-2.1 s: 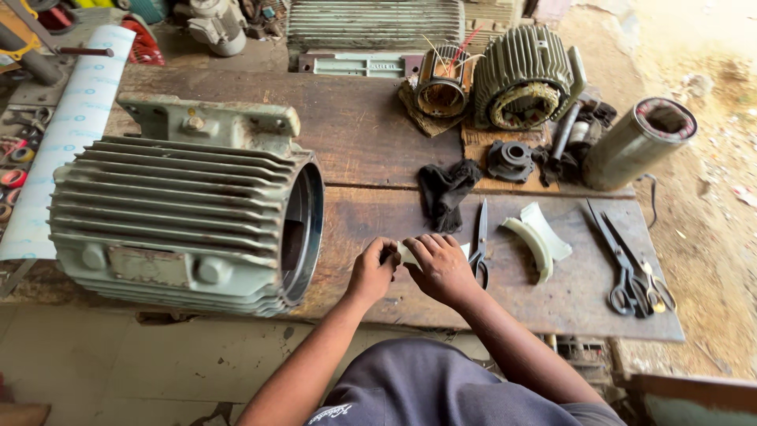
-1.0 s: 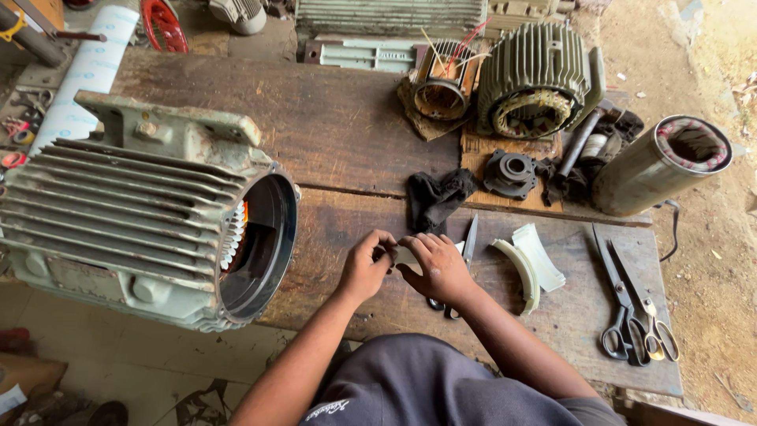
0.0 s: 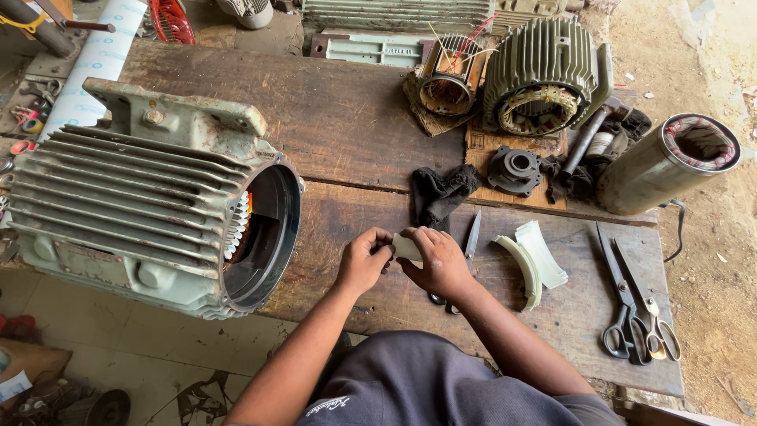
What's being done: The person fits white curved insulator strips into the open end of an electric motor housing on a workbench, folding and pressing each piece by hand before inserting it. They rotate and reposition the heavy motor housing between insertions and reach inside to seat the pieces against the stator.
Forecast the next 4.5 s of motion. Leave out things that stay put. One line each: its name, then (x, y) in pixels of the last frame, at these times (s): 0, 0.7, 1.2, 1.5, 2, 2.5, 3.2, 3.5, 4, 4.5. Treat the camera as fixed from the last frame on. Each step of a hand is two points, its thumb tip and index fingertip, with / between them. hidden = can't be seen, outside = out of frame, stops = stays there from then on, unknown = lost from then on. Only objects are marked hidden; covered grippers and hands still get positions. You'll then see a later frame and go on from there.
white insulation paper strip: (406, 248) (406, 257) (400, 262) (397, 265) (390, 262) (391, 249) (396, 268) (392, 268) (383, 271) (353, 300)
left hand: (391, 248)/(392, 245) (389, 251)/(388, 245) (381, 254)/(384, 247) (381, 260)/(382, 253) (370, 261)/(368, 258) (393, 296)/(385, 282) (379, 262)/(377, 260) (375, 263)/(375, 258) (367, 266)/(366, 263) (346, 288)/(345, 283)
right hand: (403, 264)/(404, 235) (400, 274)/(400, 245) (396, 277)/(396, 248) (391, 277)/(393, 257) (386, 276)/(395, 248) (399, 249)/(402, 244) (393, 287)/(392, 252) (388, 280)/(387, 254) (376, 286)/(376, 260) (345, 315)/(341, 289)

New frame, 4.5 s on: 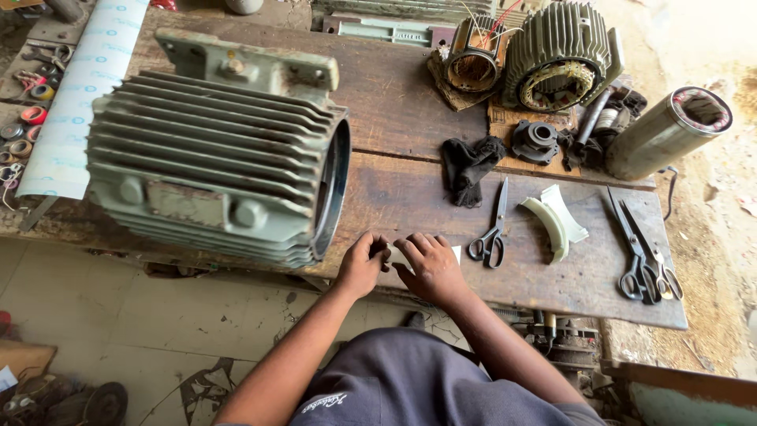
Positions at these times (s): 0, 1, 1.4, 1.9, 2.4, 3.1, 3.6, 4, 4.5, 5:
white insulation paper strip: (401, 257) (393, 287) (388, 290) (386, 292) (379, 284) (391, 260) (388, 259) (385, 249) stops
left hand: (388, 249)/(387, 245) (384, 284)/(384, 276) (378, 286)/(380, 283) (374, 280)/(376, 275) (369, 271)/(370, 264) (377, 257)/(374, 253) (364, 263)/(362, 255) (371, 266)/(363, 246) (362, 261)/(361, 256) (363, 253)/(361, 250)
right hand: (399, 268)/(397, 243) (386, 306)/(392, 281) (385, 310)/(392, 282) (377, 308)/(389, 281) (374, 301)/(381, 270) (389, 274)/(383, 249) (387, 268)/(379, 250) (385, 264)/(379, 241) stops

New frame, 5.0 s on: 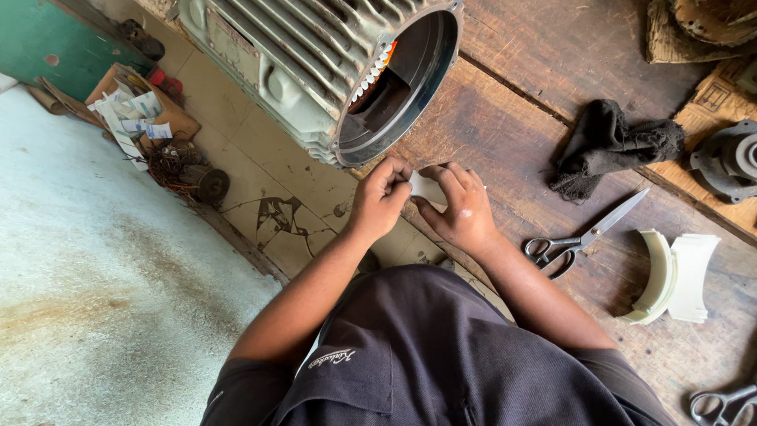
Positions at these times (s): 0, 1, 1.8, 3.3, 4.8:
white insulation paper strip: (427, 188) (430, 195) (426, 194) (386, 136) hidden
left hand: (410, 182)/(409, 177) (412, 184)/(411, 179) (411, 187)/(413, 181) (383, 206)/(383, 192) (378, 197)/(376, 189)
right hand: (423, 207)/(425, 174) (421, 208)/(425, 179) (424, 200)/(424, 185) (379, 143)/(386, 131) (341, 126)/(341, 105)

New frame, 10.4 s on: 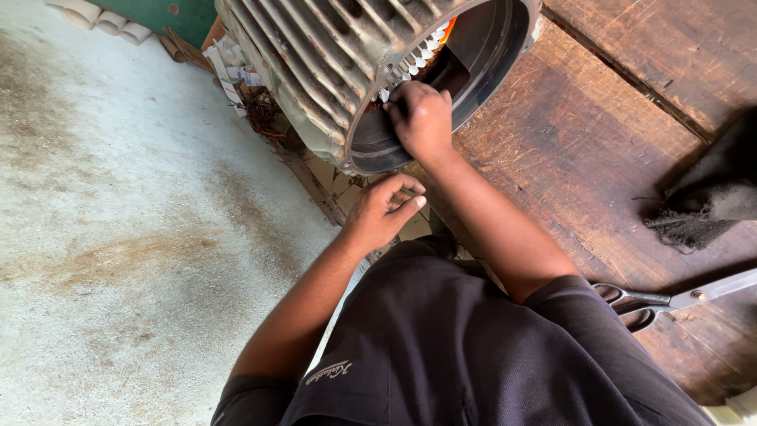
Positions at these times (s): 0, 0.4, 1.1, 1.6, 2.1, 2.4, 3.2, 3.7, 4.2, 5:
left hand: (421, 201)/(418, 189) (422, 199)/(418, 187) (416, 207)/(414, 195) (406, 205)/(403, 194) (349, 160)/(353, 151) (300, 74)/(305, 71) (360, 30)/(372, 25) (352, 75)/(360, 59) (344, 75)/(351, 65) (347, 72)/(355, 50)
right hand: (391, 107)/(397, 101) (392, 104)/(398, 103) (391, 102)/(394, 88) (393, 102)/(397, 88) (550, 106)/(564, 83) (440, 211)/(463, 214) (251, 18)/(257, 3) (271, 25)/(278, 24) (277, 34)/(284, 37) (276, 33)/(281, 36)

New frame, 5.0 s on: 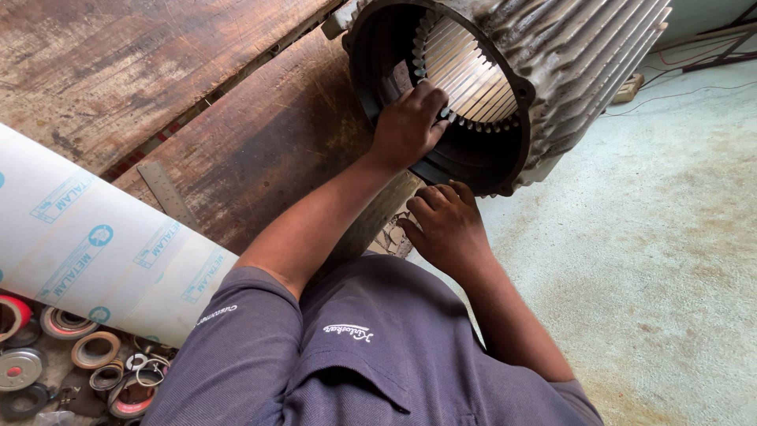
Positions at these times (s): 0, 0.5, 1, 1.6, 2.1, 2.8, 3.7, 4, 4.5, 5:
large grey-green finned motor housing: (509, 77) (509, 77) (509, 77) (509, 77) (461, 20) outside outside outside outside outside
left hand: (445, 125)/(443, 103) (450, 125)/(454, 108) (448, 125)/(455, 112) (427, 114)/(429, 111) (434, 186)/(385, 158) (494, 132)/(437, 119) (345, 102)/(293, 67) (284, 39)/outside (285, 29)/(219, 1) outside
right hand: (402, 222)/(413, 207) (403, 225)/(413, 210) (404, 227)/(412, 210) (593, 145)/(624, 131) (556, 58)/(534, 21) outside outside (521, 38)/(508, 0) outside outside

